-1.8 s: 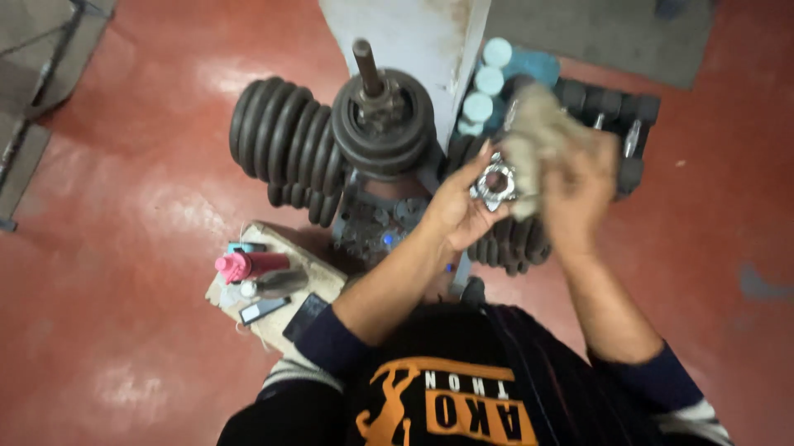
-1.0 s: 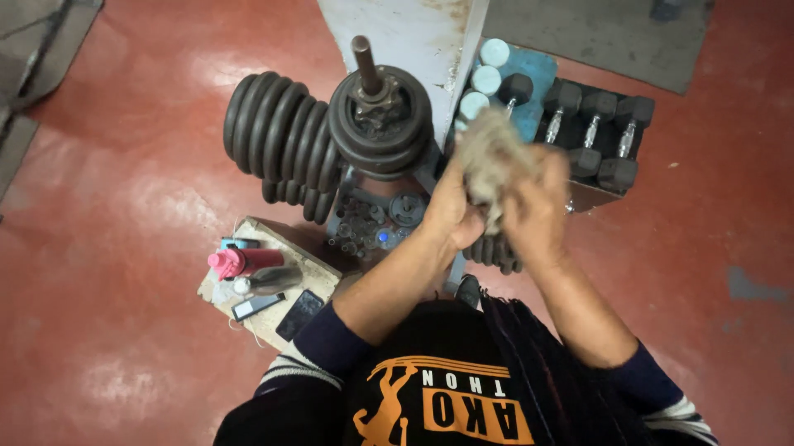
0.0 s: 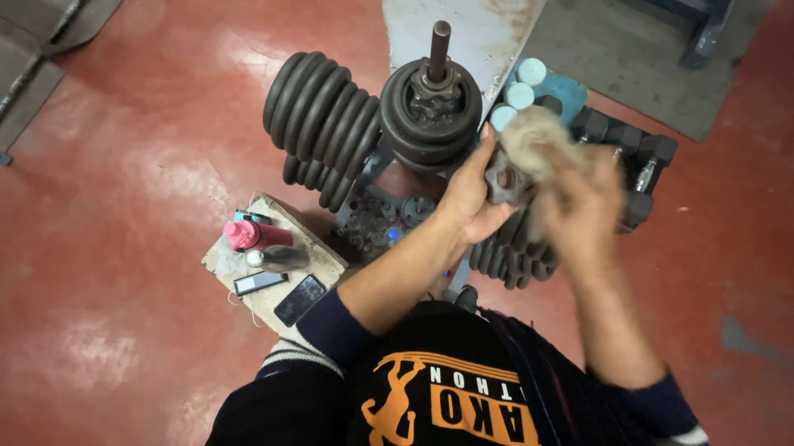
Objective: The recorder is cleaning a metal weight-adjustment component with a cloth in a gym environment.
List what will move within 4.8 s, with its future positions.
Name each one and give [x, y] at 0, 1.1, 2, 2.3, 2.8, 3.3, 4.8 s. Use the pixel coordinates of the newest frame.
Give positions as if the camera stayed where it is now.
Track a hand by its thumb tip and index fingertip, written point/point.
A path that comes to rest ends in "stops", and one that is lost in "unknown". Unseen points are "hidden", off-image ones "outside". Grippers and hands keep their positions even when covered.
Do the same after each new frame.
beige cleaning cloth: [537, 142] [487, 217] [494, 229] [489, 232] [508, 182] [518, 197] [521, 63]
chrome star-shaped spinlock collar: [506, 178] [472, 160] [499, 160] [499, 150] [502, 145] [500, 126] [490, 18]
left hand: [484, 130]/[520, 141] [449, 128]/[491, 141] [478, 158]/[487, 148] [479, 155]/[486, 141] [486, 153]/[489, 133] [480, 130]/[489, 114] [473, 16]/[471, 6]
right hand: [545, 181]/[544, 145] [487, 236]/[478, 206] [486, 209]/[491, 177] [493, 196]/[496, 171] [506, 195]/[501, 171] [522, 183]/[509, 161] [553, 10]/outside

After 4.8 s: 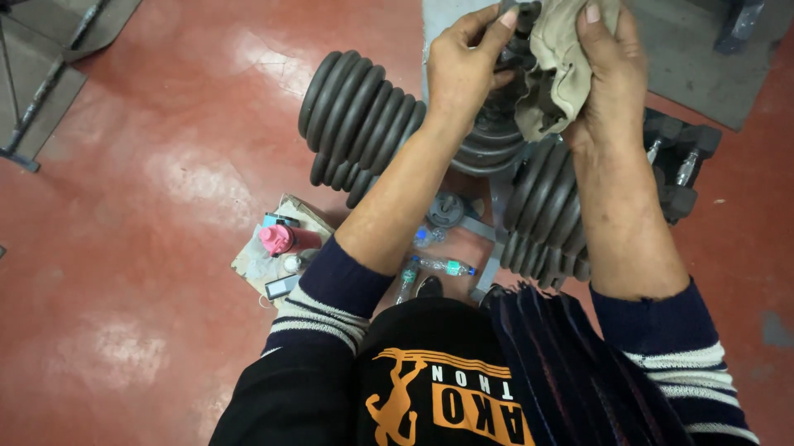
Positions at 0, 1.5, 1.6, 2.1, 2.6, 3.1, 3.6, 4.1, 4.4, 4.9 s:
beige cleaning cloth: [558, 64] [683, 187] [671, 192] [669, 202] [672, 204] [652, 216] [638, 220] [694, 192] [684, 159] [632, 151]
chrome star-shaped spinlock collar: [521, 17] [436, 47] stops
chrome star-shaped spinlock collar: hidden hidden hidden hidden hidden hidden hidden [703, 188] [669, 172] [575, 170]
left hand: [508, 17]/[503, 6] [644, 214]/[653, 202] [628, 219]/[631, 206] [607, 221]/[605, 213] [615, 218]/[608, 214] [613, 218]/[613, 208] [635, 221]/[634, 214] [690, 205]/[718, 170] [671, 193]/[661, 145] [565, 165]/[570, 152]
right hand: [596, 10]/outside [697, 177]/[705, 161] [686, 181]/[692, 167] [682, 186]/[682, 170] [685, 193]/[682, 181] [663, 200]/[653, 191] [644, 212]/[654, 195] [708, 184]/[693, 170] [691, 158]/[693, 136] [639, 158]/[653, 139]

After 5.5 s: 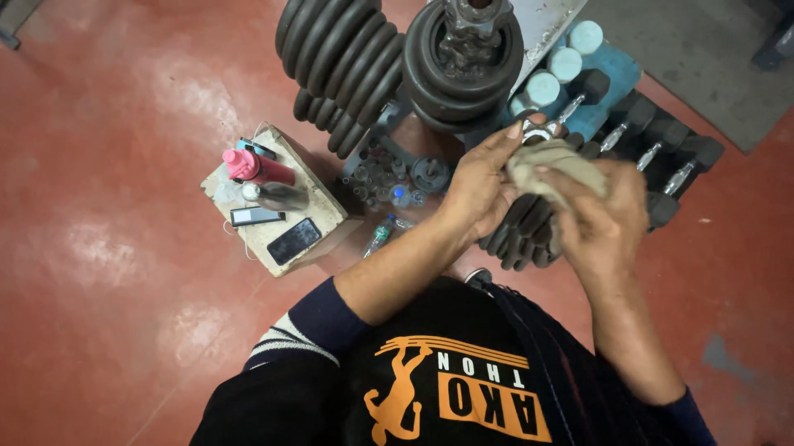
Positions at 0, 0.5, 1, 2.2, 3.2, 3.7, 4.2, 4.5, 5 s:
beige cleaning cloth: [552, 171] [554, 122] [566, 140] [550, 175] [530, 180] [531, 163] [592, 145] [542, 188] [577, 183]
chrome star-shaped spinlock collar: [536, 134] [527, 132] [542, 131] [511, 151] hidden hidden [538, 178] [536, 172] [533, 159]
left hand: [513, 129]/[542, 121] [527, 138]/[539, 122] [524, 137]/[537, 121] [496, 112]/[551, 126] [511, 116]/[547, 126] [500, 136]/[525, 137] [540, 143]/[564, 150] [517, 128]/[564, 126] [530, 112]/[585, 111]
right hand: [552, 199]/[546, 176] [560, 129]/[568, 110] [556, 143]/[564, 112] [548, 201]/[540, 170] [523, 205]/[525, 177] [522, 191]/[528, 156] [577, 171]/[587, 152] [543, 226]/[534, 194] [571, 190]/[579, 170]

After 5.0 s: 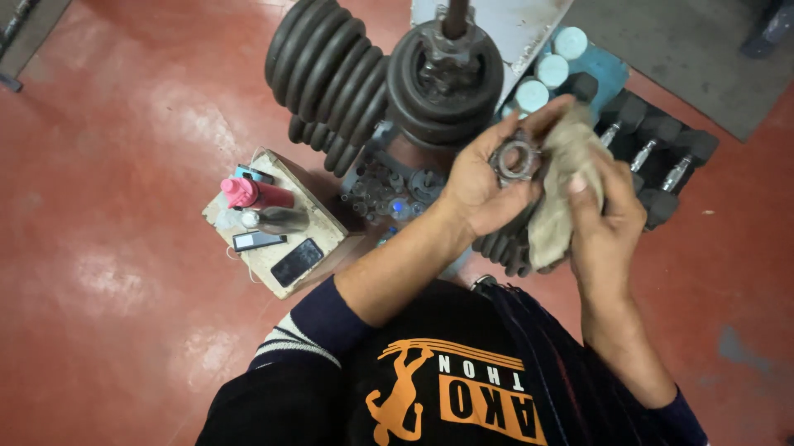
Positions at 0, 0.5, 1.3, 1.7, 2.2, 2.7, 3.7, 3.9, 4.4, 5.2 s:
beige cleaning cloth: [564, 180] [587, 126] [594, 47] [563, 64] [603, 78] [640, 120] [657, 182] [658, 184] [683, 178] [560, 175]
chrome star-shaped spinlock collar: [515, 160] [537, 141] [551, 13] [547, 12] outside stops
metal star-shaped spinlock collar: hidden hidden hidden hidden hidden hidden hidden hidden [656, 178] [572, 177]
left hand: [511, 113]/[566, 108] [519, 100]/[554, 101] outside outside [488, 7]/outside [614, 138]/[632, 89] [595, 205]/[602, 193] [606, 220]/[613, 207] [661, 206]/[667, 152] [532, 108]/[582, 115]
right hand: [559, 187]/[565, 166] [579, 126]/[601, 87] [612, 15]/outside [554, 43]/outside [608, 53]/[638, 9] [634, 120]/[656, 85] [650, 193]/[662, 163] [649, 195]/[665, 166] [680, 173]/[682, 156] [564, 205]/[550, 179]

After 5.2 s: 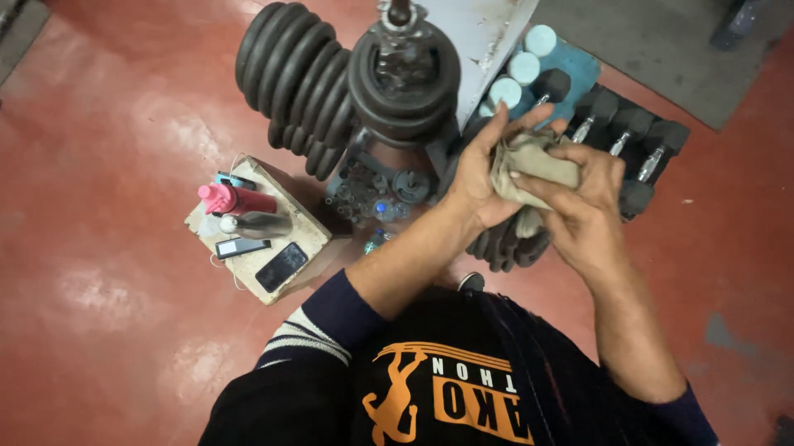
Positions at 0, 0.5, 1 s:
beige cleaning cloth: [531, 171] [517, 156] [489, 140]
metal star-shaped spinlock collar: [546, 171] [484, 177] hidden
left hand: [498, 106]/[547, 110] [453, 102]/[512, 110] [448, 92]/[497, 96]
right hand: [539, 200]/[522, 176] [538, 185]/[522, 151] [497, 163]/[501, 133]

